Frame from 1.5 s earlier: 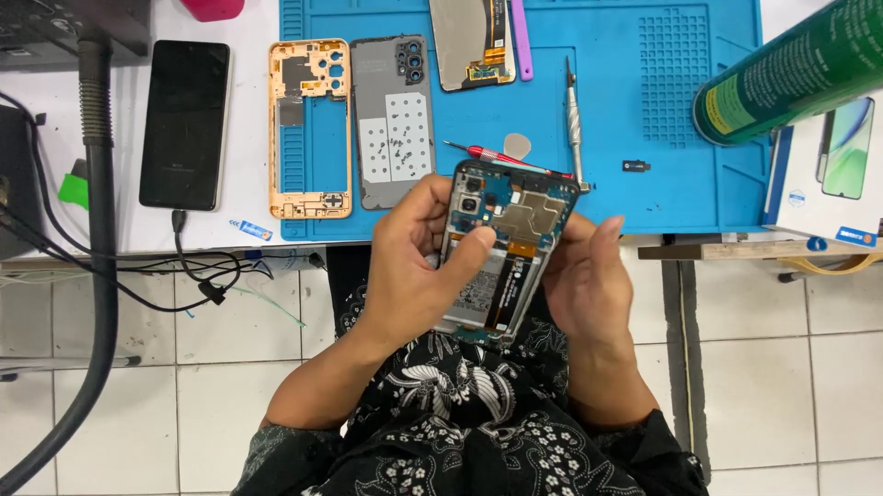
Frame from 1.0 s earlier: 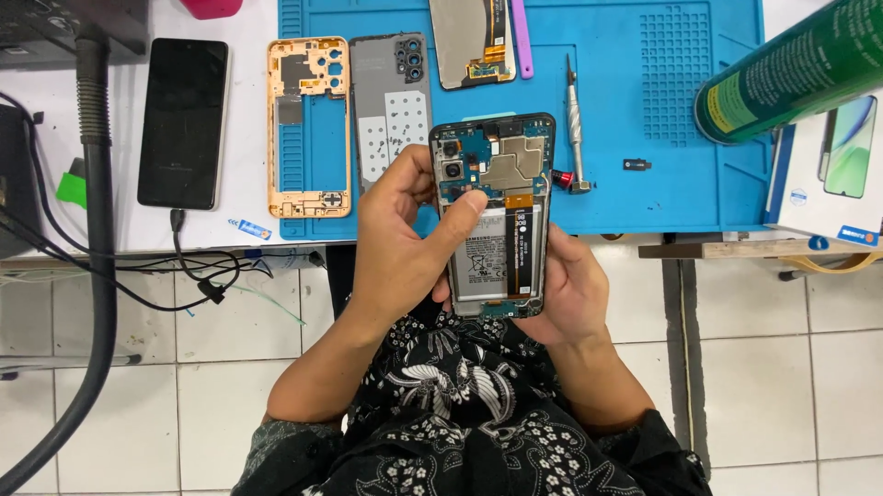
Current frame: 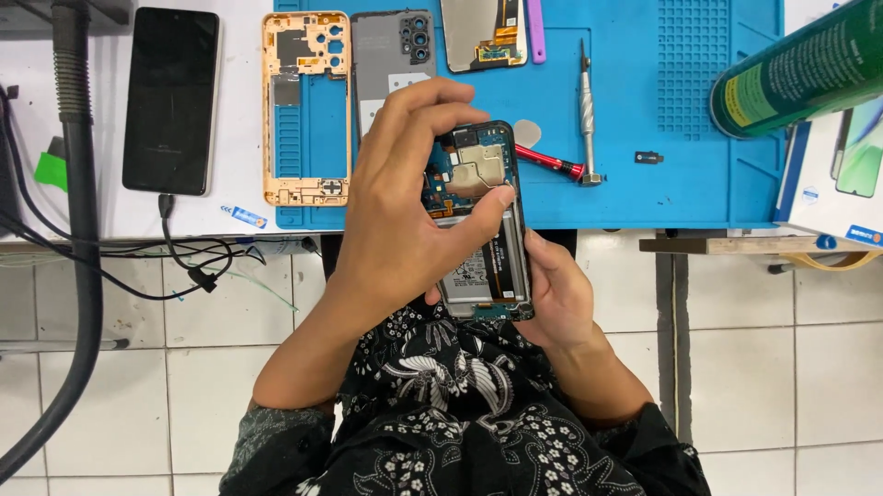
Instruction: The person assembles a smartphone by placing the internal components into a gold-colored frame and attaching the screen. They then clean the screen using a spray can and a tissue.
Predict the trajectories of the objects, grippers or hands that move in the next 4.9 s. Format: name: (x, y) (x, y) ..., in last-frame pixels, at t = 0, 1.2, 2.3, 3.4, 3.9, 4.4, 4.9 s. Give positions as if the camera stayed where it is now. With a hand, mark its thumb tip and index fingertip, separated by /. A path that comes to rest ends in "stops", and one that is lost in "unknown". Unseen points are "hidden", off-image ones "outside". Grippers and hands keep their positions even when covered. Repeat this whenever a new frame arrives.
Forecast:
opened smartphone with battery and screen: (481, 227) (488, 224) (577, 136) (587, 133) (610, 129) (654, 142) (657, 138)
gold phone frame: (306, 109) (306, 109) (311, 88) (459, 112) (479, 116) (453, 110) (453, 157)
left hand: (503, 186)/(482, 121) (262, 119)/(239, 118) (280, 101)/(292, 130) (421, 159)/(434, 180) (468, 199)/(442, 84) (418, 165)/(434, 90) (466, 158)/(442, 90)
right hand: (529, 234)/(483, 227) (543, 232)/(458, 208) (624, 172)/(531, 120) (628, 183)/(530, 123) (648, 179)/(553, 109) (693, 211)/(585, 125) (707, 194)/(600, 121)

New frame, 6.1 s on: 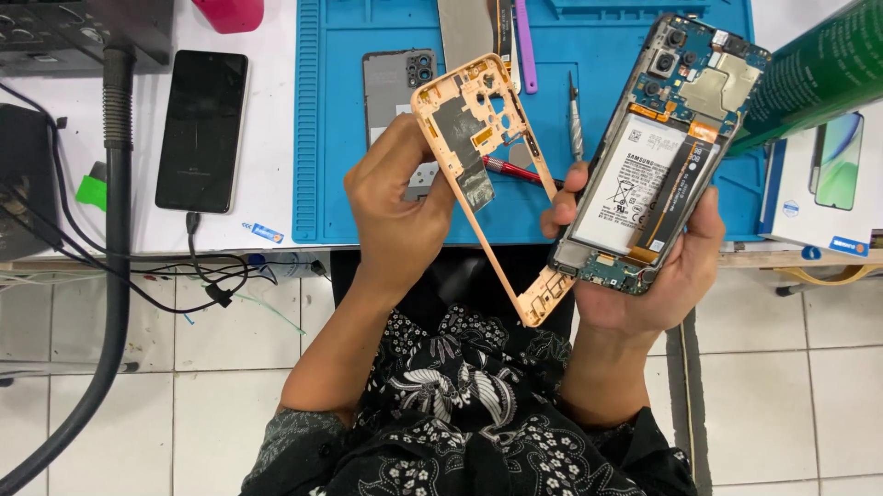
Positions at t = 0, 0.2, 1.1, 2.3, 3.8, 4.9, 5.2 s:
opened smartphone with battery and screen: (657, 154) (656, 154) (682, 155) (632, 118) (549, 141) (557, 133) (551, 139)
gold phone frame: (494, 187) (497, 197) (503, 202) (486, 132) (557, 128) (563, 124) (555, 134)
left hand: (464, 147)/(468, 128) (437, 152)/(454, 139) (415, 240)/(449, 150) (521, 207)/(468, 72) (516, 157)/(508, 77) (492, 219)/(515, 207) (491, 229)/(513, 214)
right hand: (707, 190)/(633, 135) (703, 184)/(627, 139) (722, 181)/(658, 138) (674, 155)/(600, 80) (577, 184)/(523, 129) (619, 136)/(523, 101) (612, 138)/(518, 104)

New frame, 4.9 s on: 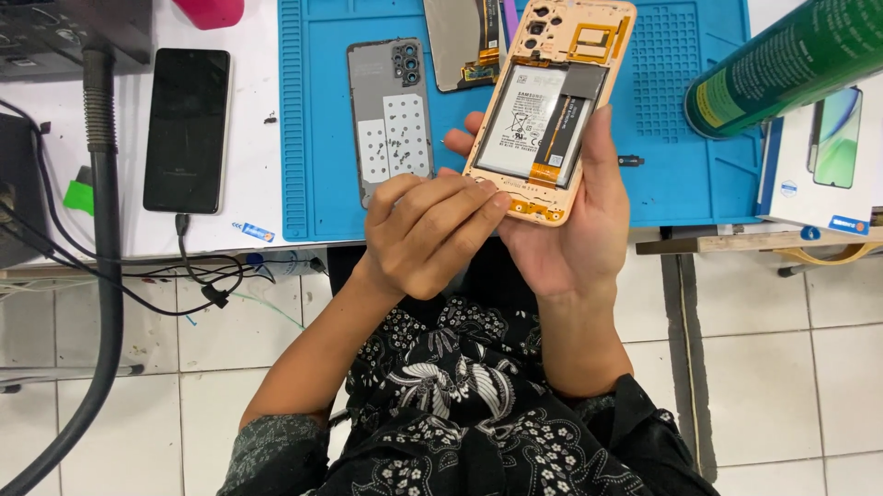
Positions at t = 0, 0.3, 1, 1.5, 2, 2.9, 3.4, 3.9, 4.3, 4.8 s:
opened smartphone with battery and screen: (544, 117) (538, 124) (538, 132) (534, 139) (568, 134) (552, 146) (518, 157) (490, 180) (485, 182) (457, 212)
gold phone frame: (549, 107) (541, 119) (540, 128) (535, 133) (573, 122) (559, 132) (520, 145) (488, 169) (489, 178) (464, 208)
left hand: (479, 209)/(502, 195) (478, 219)/(501, 203) (473, 225)/(484, 204) (459, 225)/(469, 220) (466, 210)/(461, 195) (468, 233)/(476, 227) (448, 204)/(446, 200) (440, 165)/(451, 171) (469, 163)/(466, 161) (412, 162)/(387, 108)
right hand: (607, 118)/(508, 85) (600, 121)/(504, 89) (613, 129)/(500, 102) (599, 134)/(494, 103) (621, 162)/(512, 114) (590, 189)/(506, 150) (559, 178)/(519, 127) (535, 175)/(496, 123) (472, 242)/(495, 118) (464, 272)/(452, 140)

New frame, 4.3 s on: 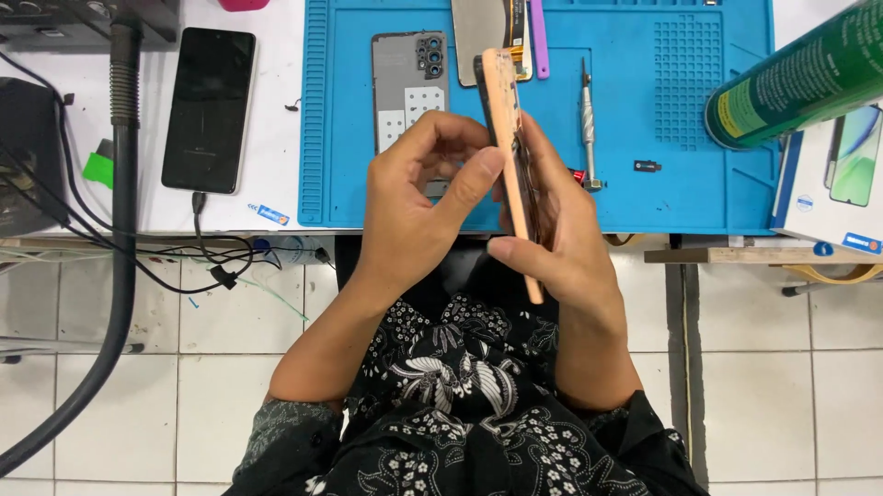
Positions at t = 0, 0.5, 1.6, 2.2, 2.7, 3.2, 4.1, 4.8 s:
opened smartphone with battery and screen: (508, 176) (479, 203) (489, 222) (490, 224) (491, 213) (483, 219) (519, 285) (521, 287)
gold phone frame: (512, 172) (486, 200) (481, 212) (481, 213) (483, 207) (499, 214) (525, 268) (525, 272)
left hand: (496, 155)/(491, 154) (441, 149)/(419, 96) (457, 220)/(415, 102) (452, 225)/(433, 104) (447, 219)/(446, 91) (474, 203)/(439, 86) (433, 262)/(462, 232) (433, 252)/(448, 245)
right hand: (491, 235)/(520, 114) (482, 263)/(476, 133) (480, 281)/(478, 146) (473, 276)/(477, 145) (478, 273)/(486, 139) (498, 274)/(480, 145) (578, 315)/(453, 262) (577, 319)/(461, 306)

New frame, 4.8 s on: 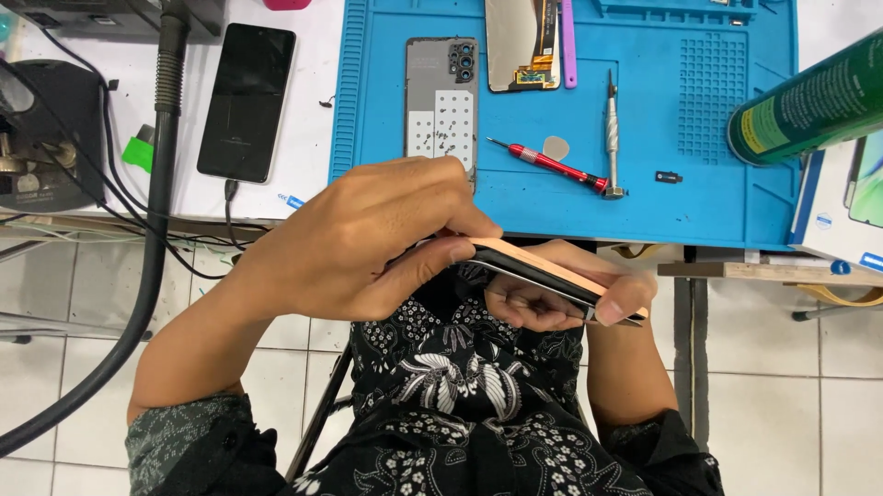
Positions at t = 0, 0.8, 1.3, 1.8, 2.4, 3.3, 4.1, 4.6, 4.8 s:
opened smartphone with battery and screen: (549, 284) (541, 235) (527, 236) (550, 237) (546, 208) (552, 208) (538, 224) (547, 246) (547, 256)
gold phone frame: (555, 270) (533, 221) (520, 219) (576, 217) (572, 194) (577, 191) (511, 209) (509, 221) (508, 230)
left hand: (471, 244)/(484, 239) (437, 171)/(460, 122) (428, 180)/(481, 119) (479, 207)/(492, 129) (481, 175)/(484, 125) (465, 170)/(470, 142) (477, 229)/(501, 158) (495, 250)/(560, 161) (499, 264)/(573, 163)
right hand: (602, 318)/(484, 303) (513, 294)/(560, 156) (503, 296)/(561, 160) (589, 292)/(506, 182) (609, 242)/(492, 201) (618, 246)/(485, 205) (609, 245)/(488, 258) (590, 253)/(470, 240) (578, 252)/(464, 222)

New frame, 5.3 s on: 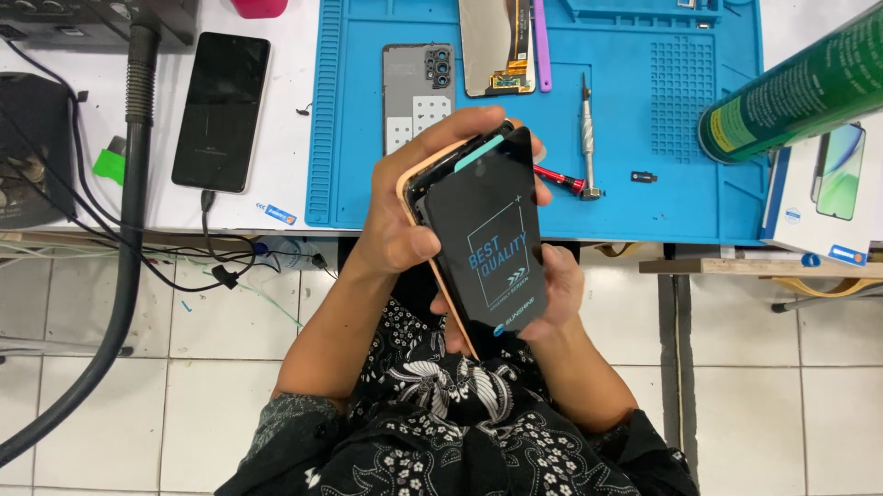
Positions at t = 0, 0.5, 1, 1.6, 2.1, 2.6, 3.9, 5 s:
opened smartphone with battery and screen: (487, 241) (497, 210) (520, 200) (620, 168) (639, 178) (645, 183) (613, 216) (563, 237)
gold phone frame: (448, 248) (481, 214) (496, 200) (600, 147) (615, 148) (627, 162) (592, 186) (560, 206)
left hand: (433, 239)/(498, 118) (508, 181)/(520, 91) (521, 155)/(509, 65) (504, 257)/(490, 231) (523, 247)/(511, 232) (533, 261)/(531, 254) (564, 220)/(549, 214) (543, 225)/(561, 180)
right hand: (550, 246)/(461, 201) (476, 288)/(466, 200) (501, 267)/(480, 218) (550, 227)/(585, 141) (539, 237)/(612, 168) (556, 241)/(609, 159) (615, 221)/(570, 232) (495, 243)/(607, 208)

